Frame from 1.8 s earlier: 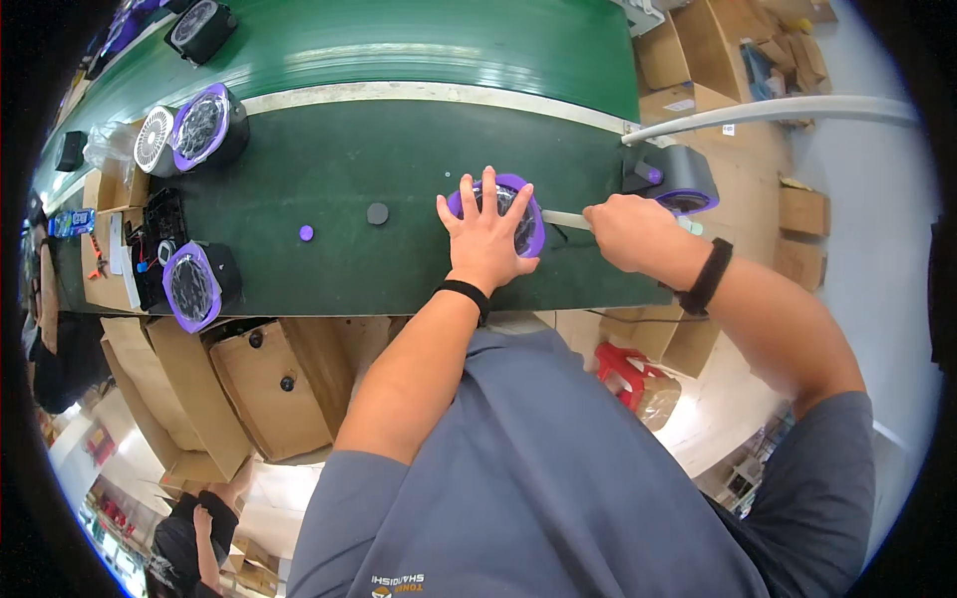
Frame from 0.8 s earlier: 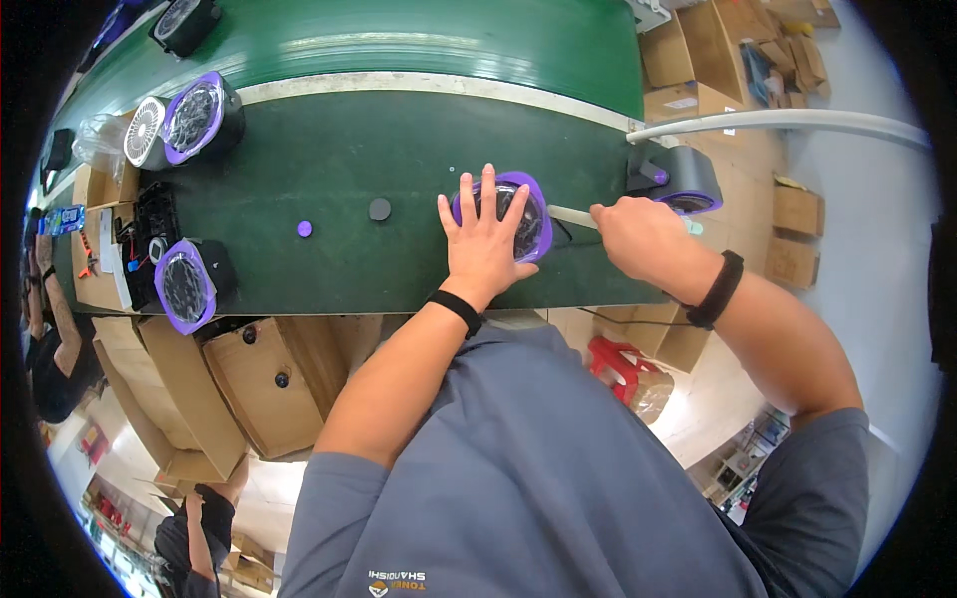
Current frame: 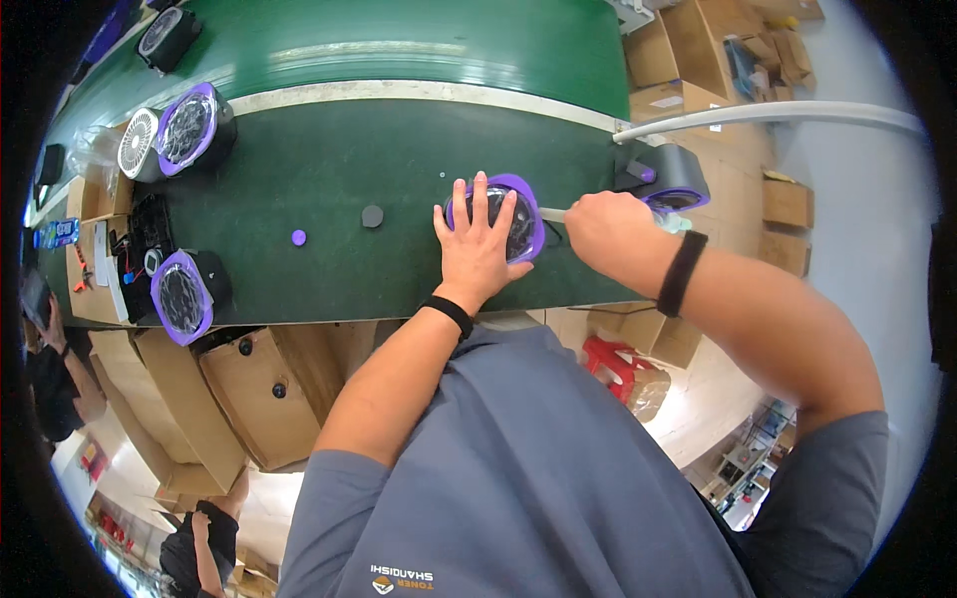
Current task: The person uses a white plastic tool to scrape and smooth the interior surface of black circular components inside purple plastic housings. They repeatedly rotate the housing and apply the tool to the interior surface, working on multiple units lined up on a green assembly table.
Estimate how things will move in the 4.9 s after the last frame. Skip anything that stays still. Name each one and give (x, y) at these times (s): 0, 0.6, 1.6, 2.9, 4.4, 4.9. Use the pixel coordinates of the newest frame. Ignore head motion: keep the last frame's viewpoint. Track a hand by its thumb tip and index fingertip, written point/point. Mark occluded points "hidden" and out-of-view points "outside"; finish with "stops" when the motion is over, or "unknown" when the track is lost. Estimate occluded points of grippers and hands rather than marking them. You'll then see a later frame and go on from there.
black speaker housing with purple rim: (498, 220) (499, 225) (504, 230) (501, 229) (521, 217) (518, 205)
long white plastic tool: (576, 218) (565, 197) (573, 212) (568, 258) (583, 237) (559, 252)
left hand: (520, 268)/(515, 194) (525, 269)/(522, 197) (521, 276)/(526, 205) (511, 278)/(525, 208) (522, 240)/(460, 187) (522, 215)/(466, 174)
right hand: (585, 231)/(590, 235) (587, 194)/(589, 194) (586, 211)/(587, 212) (577, 270)/(581, 267) (580, 242)/(591, 233) (562, 256)/(568, 255)

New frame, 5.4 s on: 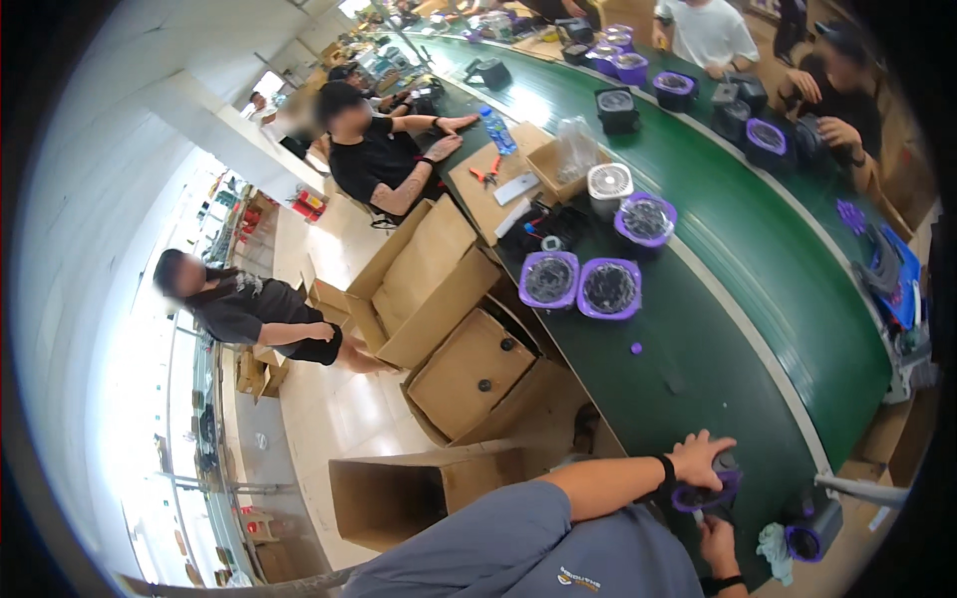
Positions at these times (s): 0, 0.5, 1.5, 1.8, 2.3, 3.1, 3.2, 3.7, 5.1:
black speaker housing with purple rim: (709, 484) (705, 472) (694, 469) (693, 471) (687, 456) (704, 462) (707, 463) (704, 465) (688, 462)
long white plastic tool: (701, 522) (700, 512) (699, 505) (685, 515) (708, 494) (714, 503) (715, 505) (726, 500) (712, 495)
left hand: (710, 491)/(731, 441) (711, 467)/(721, 430) (699, 457)/(709, 427) (703, 455)/(711, 427) (681, 448)/(692, 402) (675, 499)/(724, 461) (676, 500)/(726, 462) (668, 503)/(720, 471) (658, 493)/(713, 471)
right hand: (701, 525)/(702, 524) (697, 514)/(698, 519) (695, 507)/(695, 510) (683, 516)/(677, 525) (711, 503)/(706, 499) (717, 512)/(721, 511) (716, 515)/(722, 516) (728, 502)/(726, 498) (715, 498)/(714, 496)

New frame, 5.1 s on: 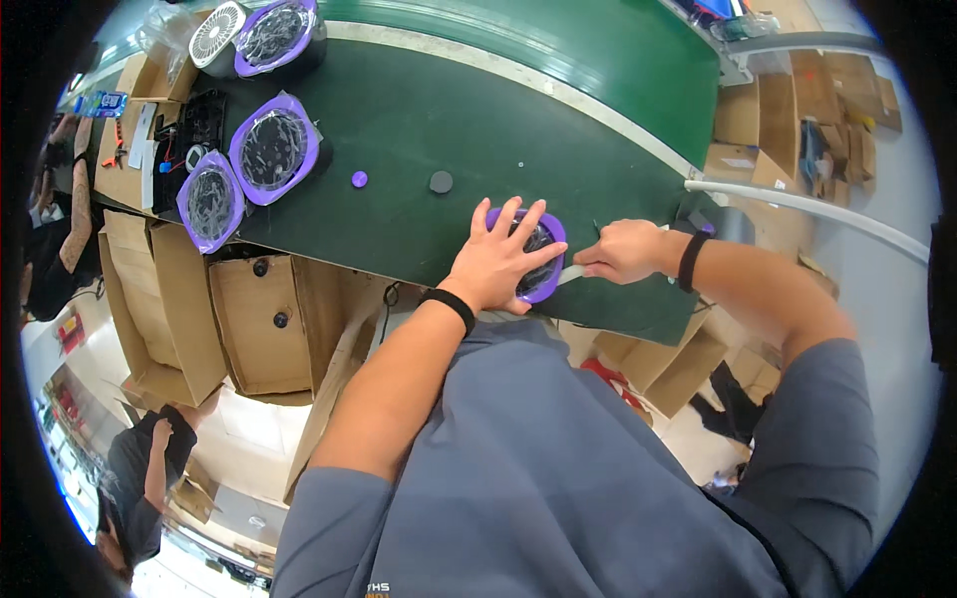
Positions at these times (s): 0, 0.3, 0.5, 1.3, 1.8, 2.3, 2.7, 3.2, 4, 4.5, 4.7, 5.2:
black speaker housing with purple rim: (525, 254) (524, 251) (522, 250) (517, 250) (521, 246) (506, 244) (514, 243) (524, 243) (505, 242) (516, 243) stops
long white plastic tool: (582, 269) (580, 274) (574, 290) (567, 300) (563, 305) (559, 300) (559, 306) (561, 307) (586, 282) (611, 237) (595, 255) (607, 209)
left hand: (519, 306)/(563, 247) (516, 301)/(562, 246) (513, 300)/(561, 245) (508, 298)/(560, 245) (504, 298)/(561, 245) (483, 195)/(485, 182) (491, 183)/(508, 187) (515, 200)/(500, 179) (487, 224)/(472, 192) (464, 272)/(557, 240) (465, 274)/(551, 239) (465, 277)/(549, 242)
right hand: (589, 273)/(585, 268) (587, 279)/(590, 277) (576, 298)/(582, 299) (570, 305)/(566, 302) (566, 311)/(563, 311) (566, 308)/(563, 304) (564, 315)/(555, 308) (563, 311)/(561, 314) (586, 293)/(585, 287) (601, 251)/(605, 243) (598, 263)/(596, 261) (593, 233)/(592, 228)

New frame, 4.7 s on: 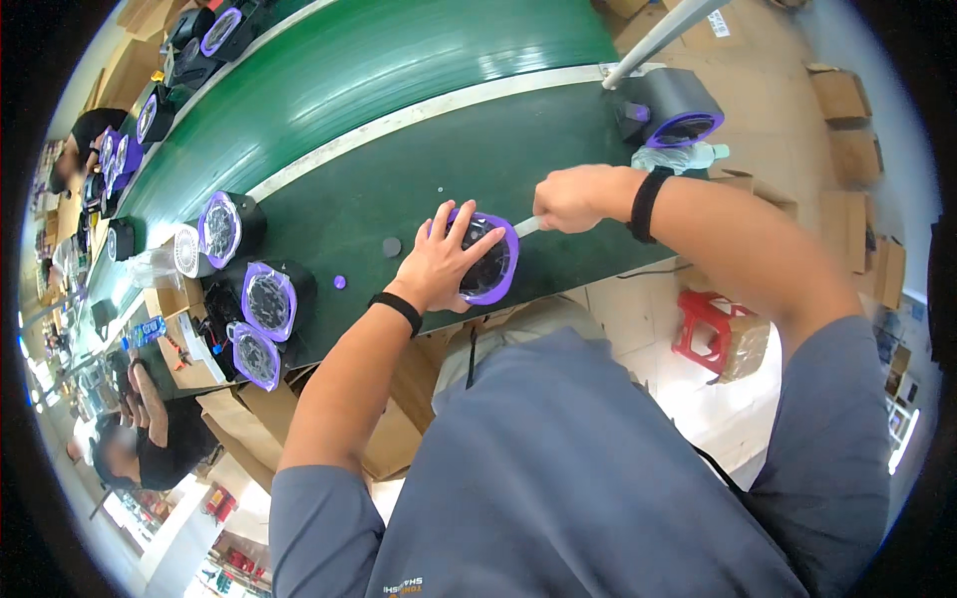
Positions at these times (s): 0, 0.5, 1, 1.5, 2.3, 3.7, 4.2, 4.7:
long white plastic tool: (544, 220) (528, 172) (549, 211) (526, 175) (527, 179) (540, 236) (551, 207) (556, 196)
left hand: (456, 304)/(502, 231) (457, 305)/(502, 235) (458, 309)/(501, 238) (482, 307)/(495, 228) unknown
right hand: (548, 225)/(553, 223) (528, 202)/(529, 197) (547, 218)/(550, 214) (530, 205)/(523, 197) (527, 210)/(529, 202) (541, 240)/(557, 239) (558, 209)/(543, 196) (576, 200)/(570, 196)

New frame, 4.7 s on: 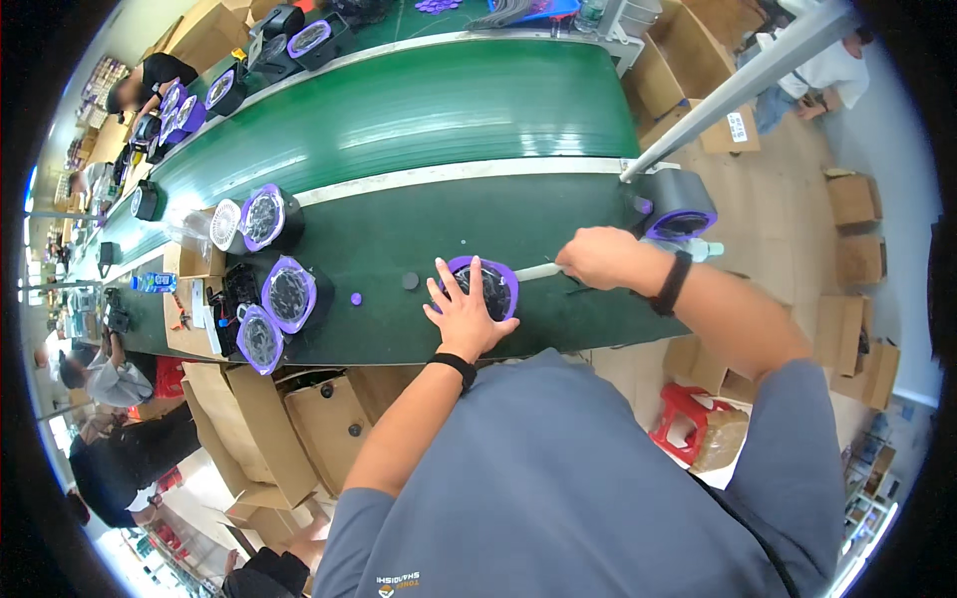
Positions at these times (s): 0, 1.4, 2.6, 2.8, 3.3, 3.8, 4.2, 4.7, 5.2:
black speaker housing with purple rim: (478, 295) (479, 294) (469, 315) (480, 310) (497, 277) (504, 303) stops
long white plastic tool: (559, 268) (539, 276) (552, 332) (557, 330) (567, 256) (583, 271) (587, 283) (583, 273) (579, 273)
left hand: (511, 327)/(474, 259) (509, 331)/(480, 263) (440, 290)/(440, 279) (459, 307)/(445, 274) (456, 329)/(477, 247) (529, 328)/(509, 250) (532, 332)/(509, 259) stops
right hand: (576, 273)/(571, 270) (552, 280)/(558, 279) (555, 334)/(557, 343) (561, 331)/(564, 339) (559, 272)/(564, 270) (564, 286)/(566, 285) (563, 297)/(569, 291) stops

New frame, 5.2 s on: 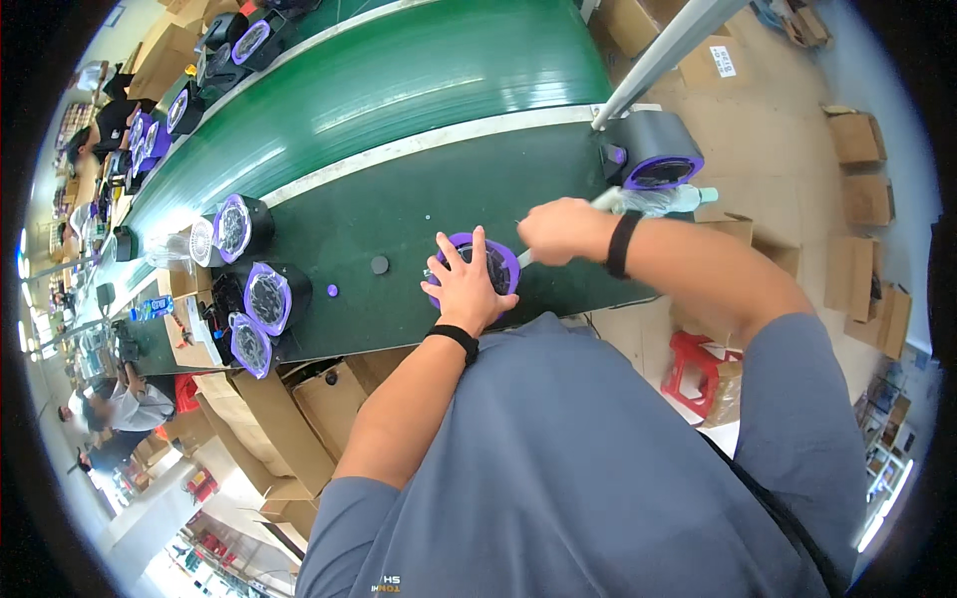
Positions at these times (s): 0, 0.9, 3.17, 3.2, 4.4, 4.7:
long white plastic tool: (561, 233) (561, 234) (560, 249) (559, 250) (556, 281) (563, 276)
left hand: (511, 304)/(480, 227) (506, 314)/(480, 226) (494, 312)/(457, 232) (494, 311)/(458, 233) (437, 254)/(435, 247) (436, 254)/(436, 248)
right hand: (545, 258)/(546, 250) (561, 239)/(571, 238) (561, 255)/(573, 249) (560, 255)/(572, 248) (557, 285)/(572, 288) (565, 279)/(575, 281)

